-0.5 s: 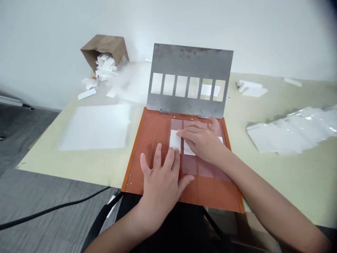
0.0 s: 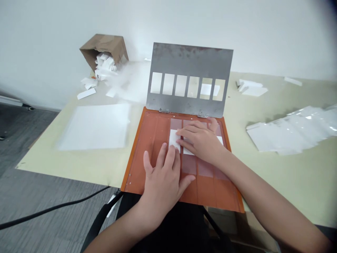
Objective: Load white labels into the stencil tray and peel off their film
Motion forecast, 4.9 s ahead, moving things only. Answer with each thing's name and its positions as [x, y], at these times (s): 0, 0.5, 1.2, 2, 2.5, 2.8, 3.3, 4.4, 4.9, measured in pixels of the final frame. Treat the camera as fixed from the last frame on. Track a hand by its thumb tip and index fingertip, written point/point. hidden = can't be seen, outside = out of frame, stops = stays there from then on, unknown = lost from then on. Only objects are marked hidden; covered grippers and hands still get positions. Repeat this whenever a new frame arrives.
left hand: [192, 171]/[179, 149] [186, 169]/[179, 149] [187, 169]/[180, 150] [188, 168]/[180, 151] [188, 168]/[180, 151] [188, 169]/[180, 151] [188, 170]/[180, 151] [186, 170]/[180, 150] [184, 171]/[179, 151]
right hand: [179, 137]/[179, 137] [180, 138]/[176, 123] [181, 139]/[176, 143] [182, 140]/[176, 143] [181, 140]/[175, 143] [181, 141]/[177, 144] [180, 140]/[179, 145] [184, 145]/[171, 144] [187, 139]/[181, 137]

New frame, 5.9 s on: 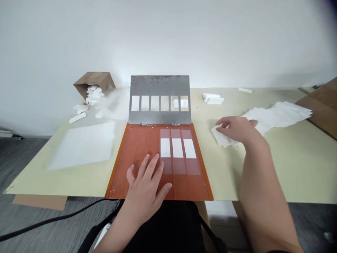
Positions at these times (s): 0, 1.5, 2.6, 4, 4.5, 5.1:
left hand: [164, 181]/[163, 164] [174, 190]/[170, 174] [174, 190]/[170, 174] [174, 191]/[170, 174] [175, 191]/[170, 174] [174, 170]/[170, 153]
right hand: [218, 126]/[216, 126] [165, 156]/[169, 146] [166, 150]/[169, 147] [166, 156]/[170, 148] [166, 155]/[170, 148] [172, 154]/[168, 147]

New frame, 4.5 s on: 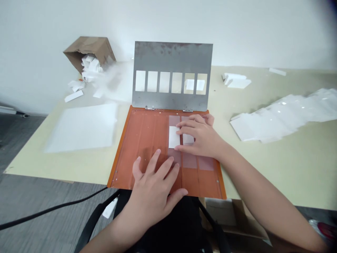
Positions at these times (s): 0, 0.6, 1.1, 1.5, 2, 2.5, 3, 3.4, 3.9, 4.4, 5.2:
left hand: [185, 187]/[179, 167] [184, 164]/[179, 143] [182, 160]/[177, 137] [189, 170]/[178, 148] [188, 168]/[179, 147] stops
right hand: [175, 145]/[179, 137] [181, 145]/[178, 136] [178, 142]/[179, 137] [178, 138]/[181, 138] [179, 136]/[180, 138] [178, 137]/[180, 137] [178, 136]/[180, 136] [178, 136]/[180, 136] [177, 137]/[180, 136] [176, 136]/[180, 136] [177, 131]/[176, 122]

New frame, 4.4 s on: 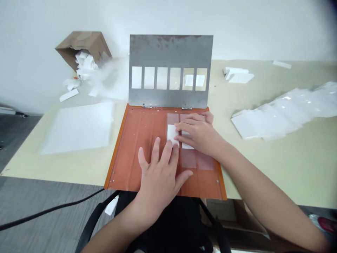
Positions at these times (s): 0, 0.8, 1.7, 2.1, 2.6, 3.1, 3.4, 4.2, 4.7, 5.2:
right hand: [175, 135]/[179, 135] [175, 130]/[174, 121] [175, 131]/[174, 135] [175, 134]/[172, 139] [176, 134]/[172, 139] [177, 134]/[172, 138] [177, 134]/[171, 138] [179, 135]/[173, 141] [179, 137]/[170, 139] [191, 134]/[176, 142]

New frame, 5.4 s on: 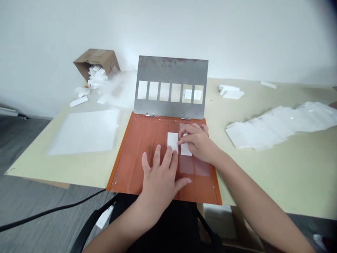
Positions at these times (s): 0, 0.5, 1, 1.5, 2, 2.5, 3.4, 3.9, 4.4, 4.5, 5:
white label with clear film: [172, 143] [173, 143] [173, 144] [176, 144] [174, 150] [175, 151] [175, 151] [176, 157] [182, 157] [190, 143] [235, 137]
left hand: [188, 176]/[177, 151] [188, 175]/[176, 151] [186, 175]/[176, 151] [175, 162]/[165, 146] [173, 154]/[173, 151] [174, 156]/[174, 153] [176, 155]/[174, 152] [173, 155]/[172, 163] [175, 158]/[175, 163] [176, 159]/[176, 159] [184, 164]/[185, 164]
right hand: [191, 140]/[178, 147] [188, 140]/[177, 147] [178, 137]/[176, 136] [175, 140]/[179, 132] [174, 149]/[177, 136] [180, 140]/[179, 145] [173, 150]/[183, 154] [179, 144]/[181, 150] [181, 140]/[179, 138] [193, 130]/[190, 130] [227, 125]/[228, 129]

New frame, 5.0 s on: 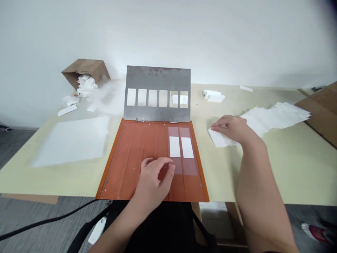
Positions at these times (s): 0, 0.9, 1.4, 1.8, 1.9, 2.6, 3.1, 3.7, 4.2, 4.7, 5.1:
left hand: [172, 166]/[173, 165] [174, 172]/[177, 174] [178, 173]/[178, 176] [178, 174]/[178, 176] [178, 174]/[179, 173] [185, 174]/[181, 158] [187, 173]/[183, 160] [189, 173]/[184, 157] stops
right hand: [211, 127]/[213, 130] [180, 139]/[180, 138] [175, 146]/[177, 146] [175, 147]/[179, 149] [175, 147]/[179, 149] [177, 145]/[180, 149] [184, 144]/[181, 151] [175, 144]/[182, 149] [175, 144]/[180, 146] [178, 136]/[175, 134] [178, 137]/[176, 134]

